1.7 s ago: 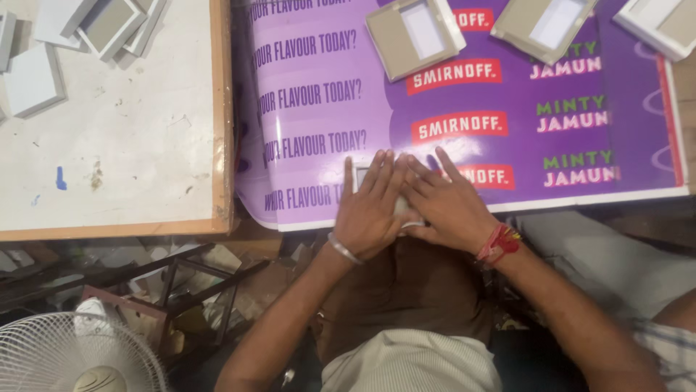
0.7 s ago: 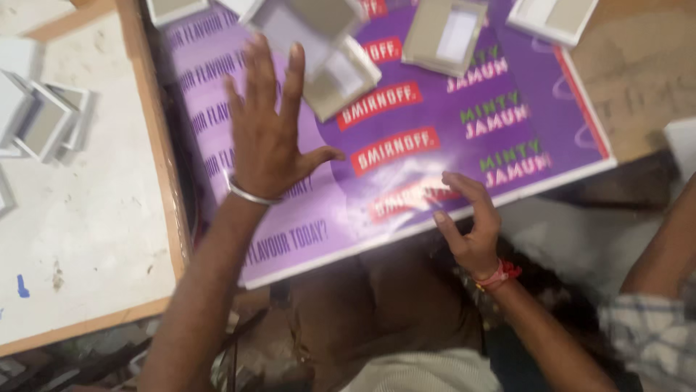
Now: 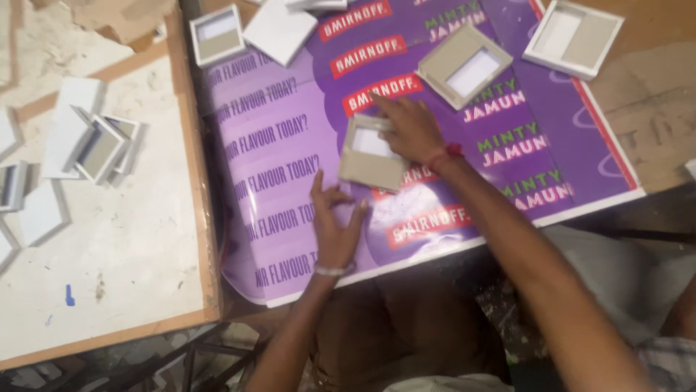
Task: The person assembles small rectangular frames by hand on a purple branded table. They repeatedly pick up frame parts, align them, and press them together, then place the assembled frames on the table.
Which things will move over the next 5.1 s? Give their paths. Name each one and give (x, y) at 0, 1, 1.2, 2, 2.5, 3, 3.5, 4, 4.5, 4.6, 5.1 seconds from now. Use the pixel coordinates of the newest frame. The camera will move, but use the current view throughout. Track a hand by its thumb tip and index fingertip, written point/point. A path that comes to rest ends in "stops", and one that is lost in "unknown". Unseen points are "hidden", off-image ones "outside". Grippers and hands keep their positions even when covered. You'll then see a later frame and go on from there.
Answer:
small white and grey cardboard box frame: (375, 152) (398, 243) (385, 247) (370, 260) (369, 262) (375, 236) (354, 235) (338, 220) (353, 235) (357, 230) (346, 228)
left hand: (364, 198)/(314, 167) (371, 225)/(337, 174) (363, 234)/(325, 194) (352, 242)/(354, 211) (361, 255)/(312, 215) (351, 204)/(359, 163) (338, 223)/(326, 198) (335, 235)/(291, 207) (338, 216)/(337, 158) (342, 214)/(343, 159) (387, 245)/(352, 205)
right hand: (380, 130)/(368, 90) (406, 215)/(405, 202) (404, 225)/(404, 206) (394, 230)/(393, 207) (395, 236)/(393, 220) (373, 201)/(377, 190) (374, 202)/(382, 201) (372, 248)/(385, 241) (392, 254)/(341, 184) (401, 252)/(347, 188) (391, 247)/(350, 201)

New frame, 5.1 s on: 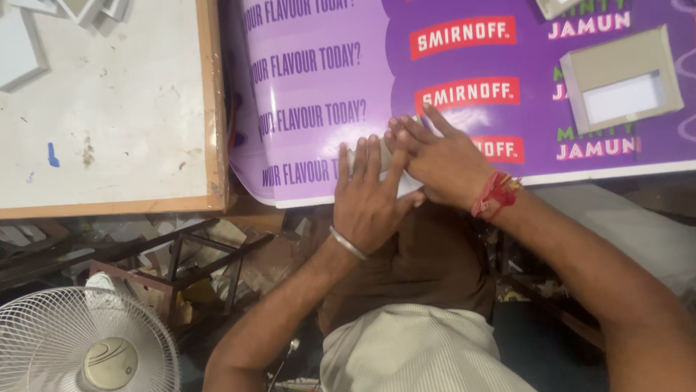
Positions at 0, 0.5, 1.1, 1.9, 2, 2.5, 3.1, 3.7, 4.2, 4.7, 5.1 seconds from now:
small white and grey cardboard box frame: (389, 166) (389, 160) (405, 163) (401, 177) (403, 181) (398, 170) (406, 182) (398, 164) (403, 167) (402, 185) (398, 188)
left hand: (424, 194)/(396, 139) (414, 191)/(391, 143) (404, 167)/(370, 112) (421, 204)/(383, 153) (415, 205)/(378, 157) (375, 176)/(338, 130) (378, 171)/(381, 144) (359, 211)/(326, 184) (387, 171)/(363, 95) (363, 161)/(325, 117) (357, 178)/(321, 142)
right hand: (419, 195)/(386, 134) (421, 195)/(406, 149) (396, 231)/(398, 204) (423, 203)/(389, 146) (417, 214)/(398, 144) (398, 235)/(406, 160) (428, 214)/(404, 144) (404, 204)/(414, 139) (408, 228)/(410, 174) (395, 163)/(388, 147) (385, 161)/(380, 151)

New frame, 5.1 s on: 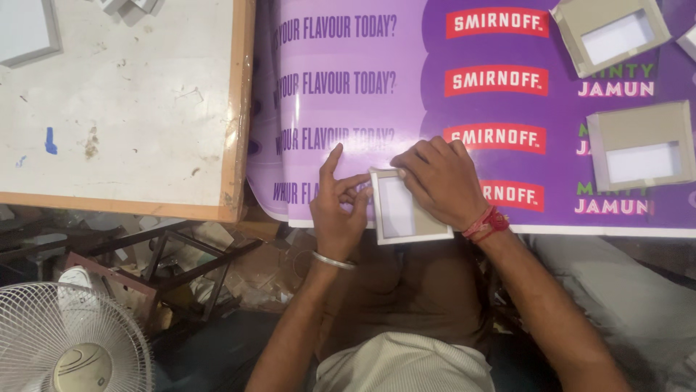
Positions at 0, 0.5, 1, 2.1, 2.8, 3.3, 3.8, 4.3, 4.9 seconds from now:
small white and grey cardboard box frame: (411, 204) (423, 205) (429, 214) (454, 251) (465, 255) (462, 258) (463, 261) (446, 259) outside
left hand: (370, 186)/(338, 145) (388, 188)/(359, 146) (385, 195)/(360, 145) (408, 227)/(380, 193) (393, 222)/(386, 202) (400, 223)/(385, 202) (414, 228)/(381, 198) (441, 225)/(420, 184) (443, 179)/(458, 164)
right hand: (402, 174)/(398, 163) (395, 165)/(394, 161) (393, 166)/(394, 165) (409, 187)/(407, 179) (417, 191)/(411, 183) (419, 211)/(413, 190) (427, 207)/(419, 184) (464, 224)/(475, 200) outside

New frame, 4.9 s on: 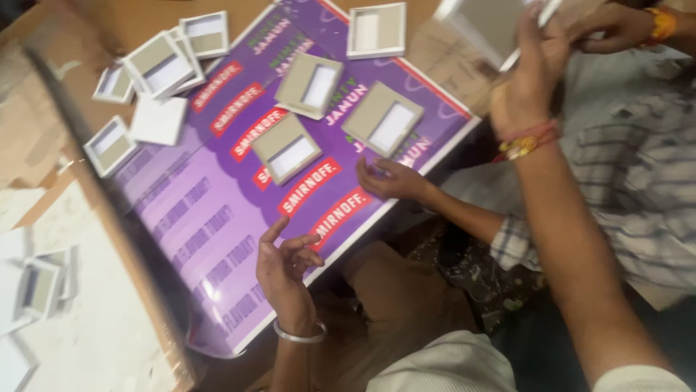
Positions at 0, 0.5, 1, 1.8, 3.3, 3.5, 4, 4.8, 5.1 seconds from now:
small white and grey cardboard box frame: (495, 22) (556, 64) (556, 64) hidden hidden hidden hidden hidden hidden
small white and grey cardboard box frame: (286, 149) (286, 149) (291, 190) (284, 231) (292, 249) stops
left hand: (262, 243)/(286, 222) (256, 209)/(252, 203) (225, 216)/(214, 212) (313, 253)/(272, 196) (255, 239)/(249, 203) (261, 238)/(260, 205) (288, 260)/(243, 232) (257, 251)/(246, 212) (270, 260)/(258, 239)
right hand: (532, 29)/(525, 23) (454, 119)/(461, 99) (306, 229)/(300, 216) (324, 253)/(275, 198) (327, 268)/(271, 221) (332, 265)/(273, 218) (328, 273)/(282, 238) (328, 259)/(258, 218) (331, 252)/(269, 223)

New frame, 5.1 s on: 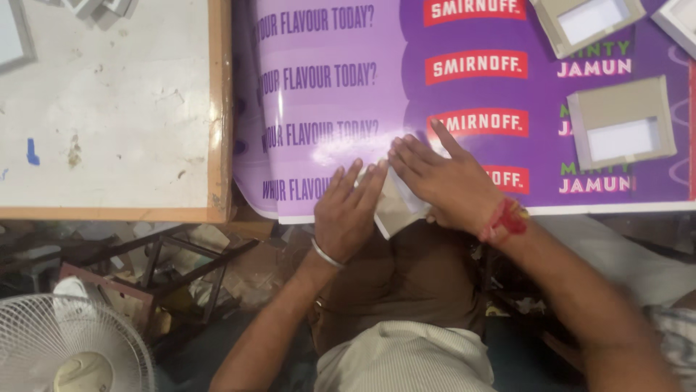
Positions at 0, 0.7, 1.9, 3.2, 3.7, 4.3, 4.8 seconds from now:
small white and grey cardboard box frame: (402, 197) (400, 196) (376, 205) (379, 217) (385, 218) outside outside
small white and grey cardboard box frame: (621, 122) (621, 122) (621, 122) (621, 122) (621, 122) (626, 117) (464, 153)
left hand: (376, 193)/(379, 166) (366, 223)/(326, 185) (356, 217)/(339, 188) (323, 200)/(333, 187) (342, 242)/(374, 214) (391, 186)/(408, 139) (392, 202)/(369, 152)
right hand: (437, 214)/(394, 153) (430, 225)/(399, 159) (400, 241)/(370, 171) (393, 253)/(372, 186) (394, 252)/(386, 206) (517, 153)/(612, 121) (420, 198)/(489, 144)

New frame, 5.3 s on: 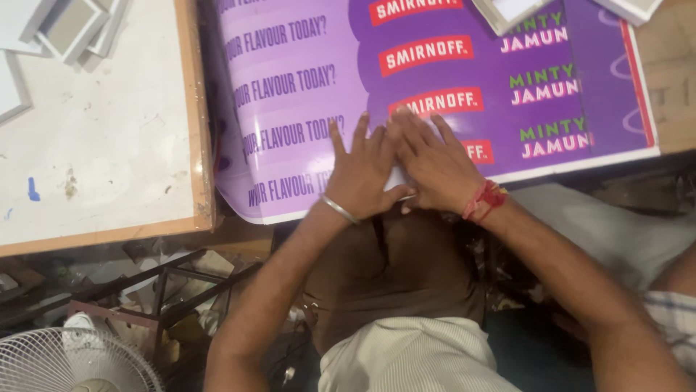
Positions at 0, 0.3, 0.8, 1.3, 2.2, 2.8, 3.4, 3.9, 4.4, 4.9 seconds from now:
small white and grey cardboard box frame: (398, 158) (387, 170) (389, 168) (380, 169) (372, 180) (375, 188) (374, 194) (382, 190) (372, 183) (381, 183)
left hand: (411, 192)/(392, 122) (409, 189)/(385, 141) (388, 186)/(377, 138) (374, 200)/(329, 155) (360, 167)/(365, 145) (378, 193)/(340, 158) (350, 207)/(298, 190) (352, 166)/(371, 132) (330, 182)/(306, 158) (358, 167)/(333, 160)
right hand: (409, 203)/(394, 129) (406, 209)/(385, 147) (395, 200)/(386, 144) (392, 244)/(399, 183) (392, 218)/(377, 150) (384, 218)/(364, 155) (372, 241)/(370, 162) (417, 218)/(364, 149) (404, 220)/(383, 152) (402, 220)/(392, 158)

